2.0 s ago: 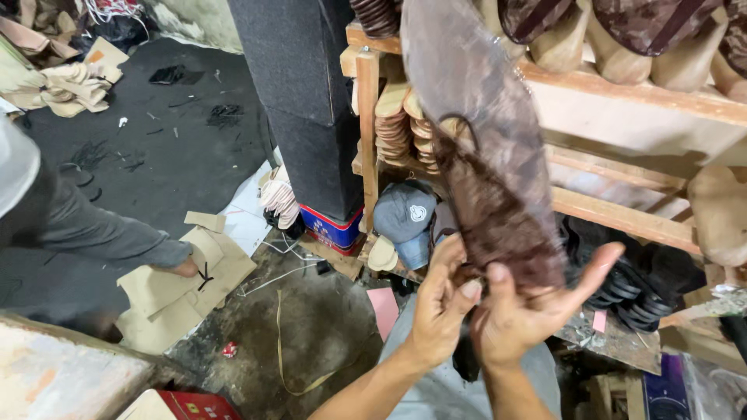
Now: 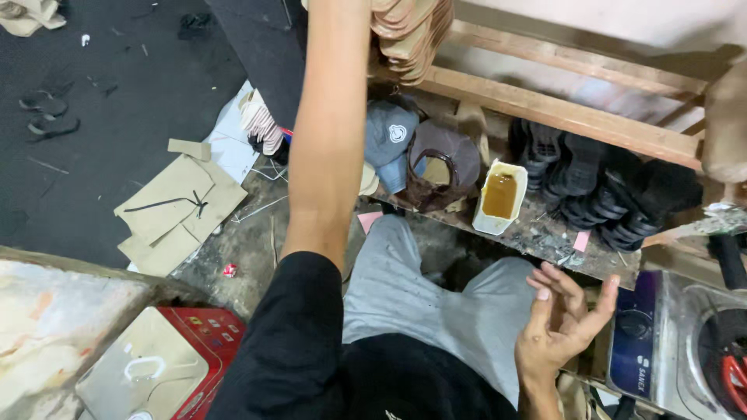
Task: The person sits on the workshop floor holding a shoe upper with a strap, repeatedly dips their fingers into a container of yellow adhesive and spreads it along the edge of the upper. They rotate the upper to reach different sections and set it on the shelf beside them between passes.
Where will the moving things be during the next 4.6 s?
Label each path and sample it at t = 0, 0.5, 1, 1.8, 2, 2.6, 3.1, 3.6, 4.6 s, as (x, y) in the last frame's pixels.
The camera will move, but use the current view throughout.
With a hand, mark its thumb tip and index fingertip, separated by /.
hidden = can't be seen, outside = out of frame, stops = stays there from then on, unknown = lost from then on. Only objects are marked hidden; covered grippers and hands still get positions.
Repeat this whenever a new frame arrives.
brown shoe upper with black strap: (444, 161) (444, 161) (444, 161) (458, 154) (467, 155) (516, 269) (569, 293) (583, 307) (410, 227)
brown patterned shoe upper: hidden hidden hidden hidden hidden (371, 182) (371, 205) (454, 144) (480, 139)
right hand: (543, 290)/(613, 279) (542, 294)/(617, 285) (528, 291)/(595, 276) (521, 306)/(577, 289) (519, 297)/(579, 281) (524, 283)/(593, 267) (569, 311)/(679, 321) (585, 326)/(708, 345) (532, 245)/(583, 205)

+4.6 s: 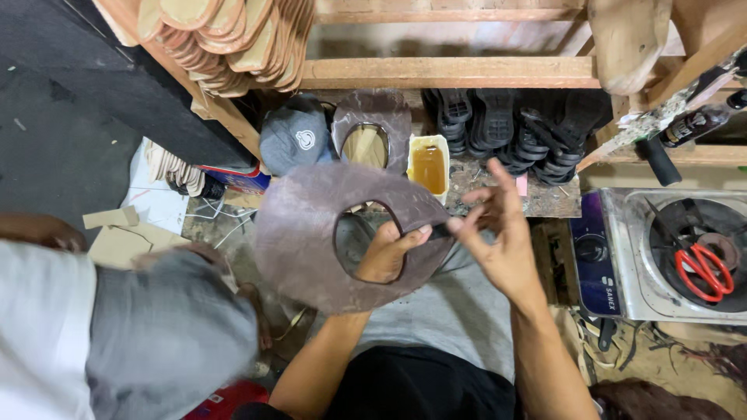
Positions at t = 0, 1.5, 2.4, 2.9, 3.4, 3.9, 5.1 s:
brown shoe upper with black strap: (338, 237) (368, 203) (392, 232) (389, 232) (407, 258) (362, 318) (345, 279)
left hand: (424, 231)/(433, 216) (384, 202)/(379, 181) (371, 213)/(386, 207) (365, 216)/(377, 213) (387, 245)/(395, 233) (387, 240)/(393, 230) (369, 261)/(371, 253)
right hand: (460, 217)/(495, 161) (483, 243)/(423, 207) (427, 271)/(412, 217) (423, 272)/(411, 226) (421, 247)/(438, 190) (443, 241)/(414, 221) (401, 193)/(433, 183)

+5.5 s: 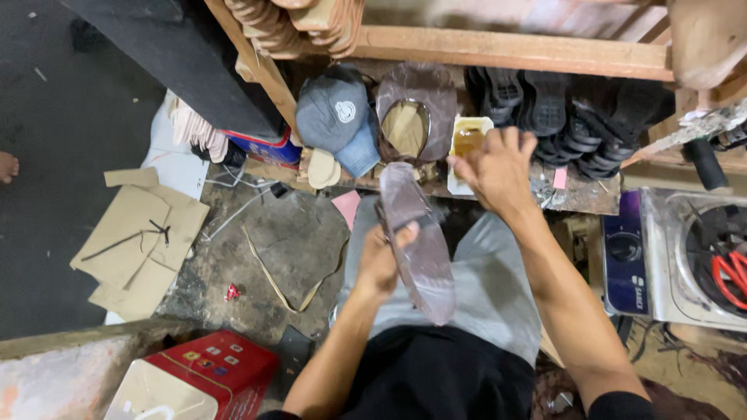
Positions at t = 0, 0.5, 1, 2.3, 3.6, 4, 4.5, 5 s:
brown shoe upper with black strap: (417, 243) (397, 277) (380, 267) (424, 277) (377, 248) (368, 226) (443, 246) (445, 253)
left hand: (414, 229)/(412, 216) (429, 212)/(431, 204) (438, 208)/(440, 199) (427, 202)/(447, 206) (422, 197)/(415, 185) (422, 211)/(411, 172) (452, 224)/(437, 183) (448, 218)/(431, 176)
right hand: (448, 170)/(473, 166) (514, 234)/(462, 197) (523, 234)/(486, 195) (531, 227)/(467, 200) (464, 191)/(480, 153) (441, 167)/(464, 153) (544, 206)/(489, 187) (560, 244)/(485, 215)

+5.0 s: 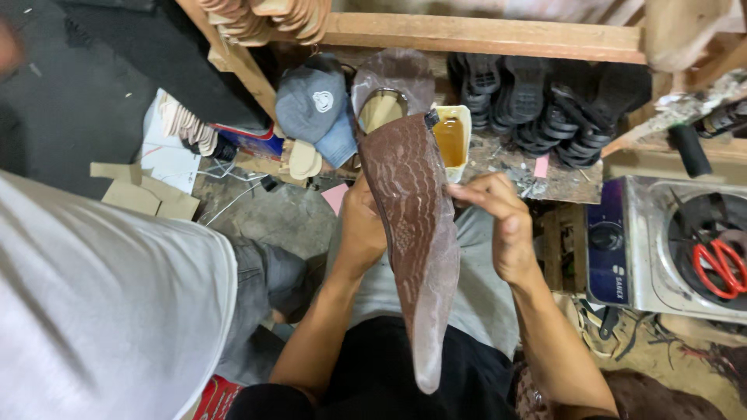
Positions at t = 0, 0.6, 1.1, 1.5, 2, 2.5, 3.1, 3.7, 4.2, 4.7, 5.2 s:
brown shoe upper with black strap: (414, 239) (412, 229) (389, 253) (384, 257) (370, 253) (359, 245) (336, 248) (377, 247) (352, 240) (358, 249) (356, 243)
left hand: (417, 204)/(400, 162) (428, 218)/(437, 203) (423, 221)/(432, 226) (423, 225)/(432, 221) (413, 222)/(419, 216) (402, 211)/(402, 194) (370, 221)/(379, 218) (411, 219)/(423, 224) (389, 205)/(399, 203) (404, 232)/(414, 235) (392, 225)/(398, 237)
right hand: (519, 226)/(454, 201) (453, 232)/(477, 178) (457, 223)/(458, 192) (458, 231)/(440, 202) (461, 229)/(437, 205) (463, 223)/(445, 204) (430, 162)/(452, 159) (509, 219)/(434, 208) (506, 226)/(439, 217) (465, 219)/(441, 202) (471, 226)/(436, 206)

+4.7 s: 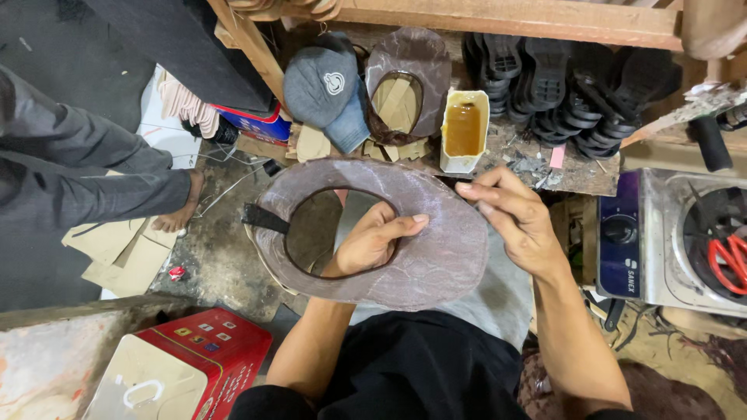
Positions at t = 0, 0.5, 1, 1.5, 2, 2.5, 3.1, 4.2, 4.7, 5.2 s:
brown shoe upper with black strap: (371, 236) (369, 229) (324, 233) (345, 237) (362, 236) (362, 238) (349, 245) (353, 239) (364, 230) (353, 231)
left hand: (419, 219)/(429, 223) (406, 212)/(411, 225) (374, 208)/(376, 184) (395, 215)/(402, 201) (419, 219)/(425, 197) (413, 209)/(417, 189) (391, 213)/(389, 190) (388, 201)/(388, 181) (403, 212)/(412, 208) (383, 199)/(391, 204)
right hand: (483, 208)/(460, 189) (489, 215)/(455, 193) (468, 154)/(473, 133) (479, 155)/(476, 160) (563, 198)/(468, 188) (507, 223)/(460, 183) (432, 150)/(470, 140) (479, 217)/(442, 200) (446, 143)/(461, 128) (463, 160)/(474, 165)

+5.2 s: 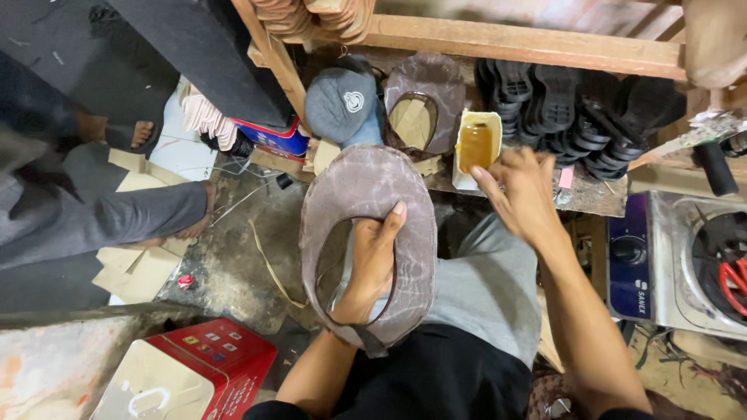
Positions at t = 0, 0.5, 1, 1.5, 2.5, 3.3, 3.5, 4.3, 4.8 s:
brown shoe upper with black strap: (369, 243) (393, 239) (393, 238) (400, 241) (388, 221) (410, 199) (405, 194) (394, 192) (397, 192)
left hand: (399, 212)/(406, 218) (434, 211)/(446, 213) (433, 200)/(442, 209) (454, 222)/(441, 241) (403, 219)/(389, 190) (435, 199)/(430, 183) (422, 191)/(409, 169) (428, 195)/(431, 173) (436, 200)/(440, 175)
right hand: (478, 177)/(487, 183) (564, 221)/(475, 212) (504, 251)/(484, 210) (515, 248)/(485, 201) (454, 167)/(481, 167) (520, 272)/(469, 219) (513, 289)/(459, 239) (487, 284)/(461, 221) (521, 283)/(470, 228)

